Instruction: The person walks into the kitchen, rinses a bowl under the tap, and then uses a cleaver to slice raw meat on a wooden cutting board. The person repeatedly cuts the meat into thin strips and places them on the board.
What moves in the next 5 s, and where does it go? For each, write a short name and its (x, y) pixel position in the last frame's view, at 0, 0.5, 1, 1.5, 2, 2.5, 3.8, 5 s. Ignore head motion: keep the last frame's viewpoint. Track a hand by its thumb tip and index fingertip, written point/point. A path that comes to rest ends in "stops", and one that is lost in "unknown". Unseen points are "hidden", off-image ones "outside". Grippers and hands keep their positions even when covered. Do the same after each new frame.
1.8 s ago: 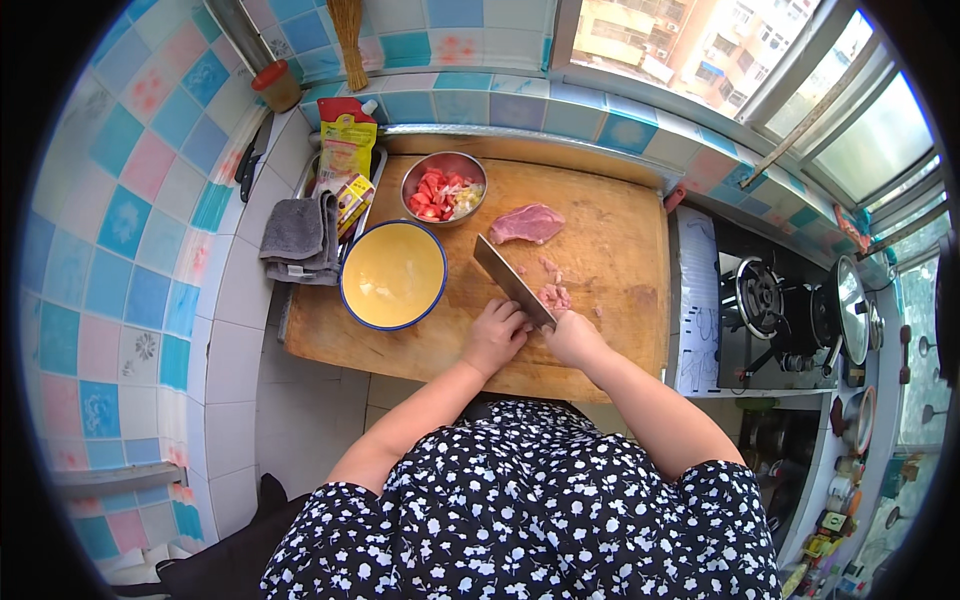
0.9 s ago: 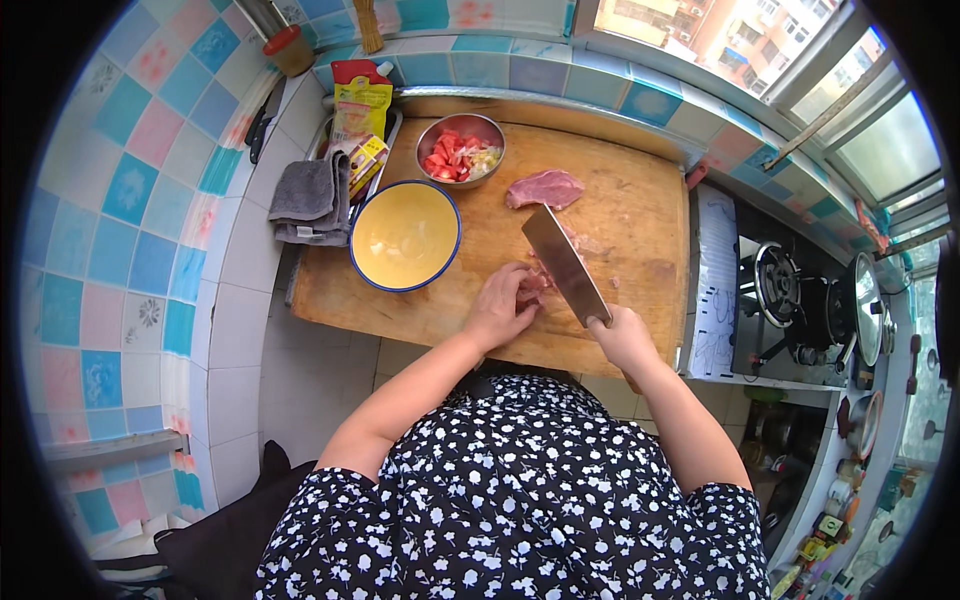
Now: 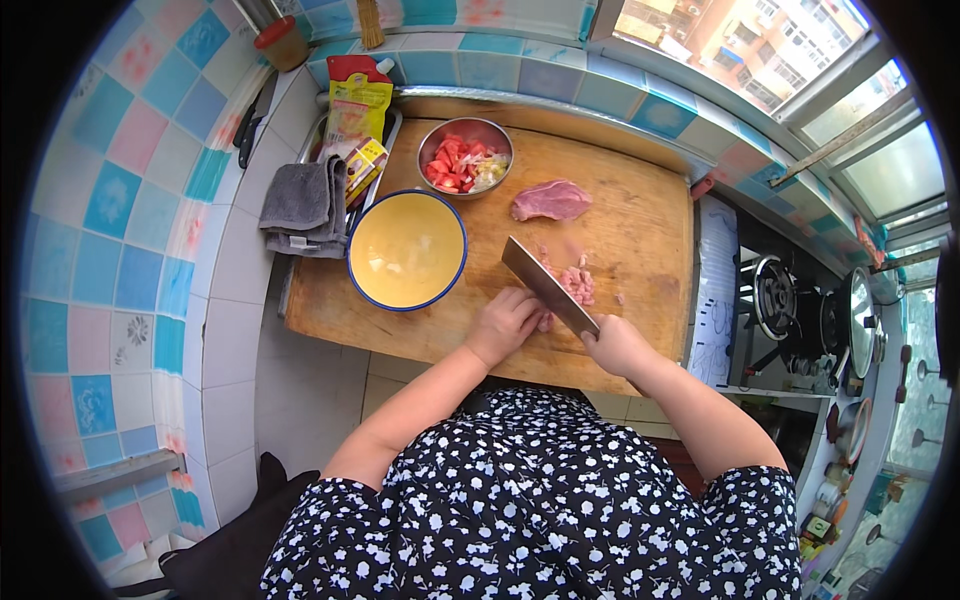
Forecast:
steel cleaver: (552, 289) (527, 267) (551, 287) (558, 295) (570, 281) (571, 281) (542, 274) (557, 287)
left hand: (538, 313)/(537, 306) (529, 306)/(523, 286) (534, 315)/(537, 299) (532, 316)/(538, 304) (541, 323)/(541, 292) (542, 312)/(538, 287) (543, 306)/(539, 294) (541, 310)/(541, 300)
right hand: (582, 335)/(587, 333) (561, 316)/(565, 312) (582, 336)/(582, 331) (582, 339)/(585, 334) (585, 332)/(585, 335) (586, 333)/(588, 335) (571, 326)/(573, 321) (580, 335)/(582, 331)

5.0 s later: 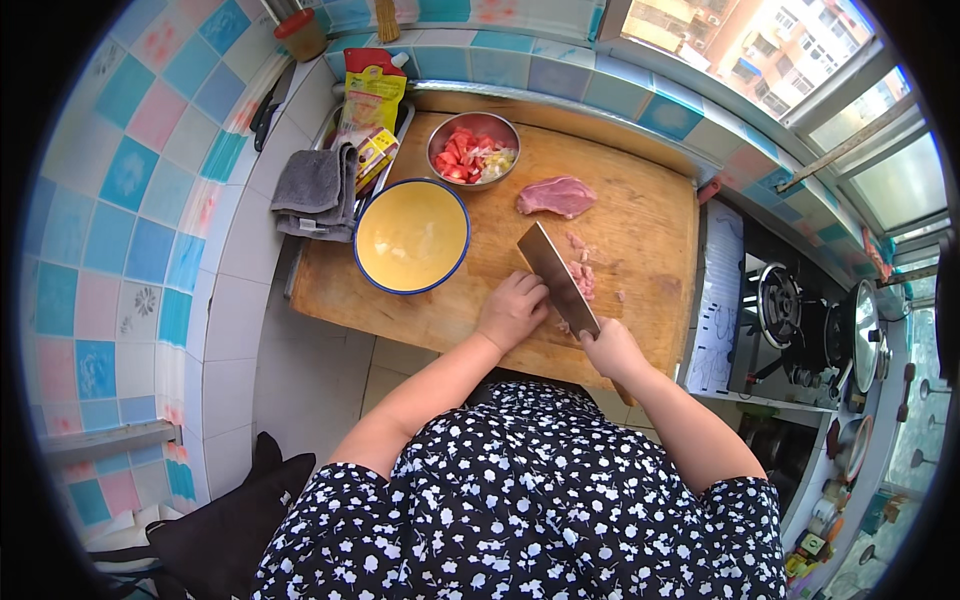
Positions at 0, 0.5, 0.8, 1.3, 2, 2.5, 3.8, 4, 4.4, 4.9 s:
steel cleaver: (559, 280) (545, 245) (560, 262) (555, 283) (544, 284) (546, 276) (557, 291) (534, 260) (551, 276) (584, 275)
right hand: (579, 329)/(583, 326) (564, 300)/(572, 296) (581, 318)/(585, 316) (582, 334)/(586, 334) (577, 331)/(581, 328) (573, 323)/(578, 320) (581, 336)/(586, 336) (562, 314)/(567, 311) (573, 329)/(577, 324) (599, 328)/(599, 329)

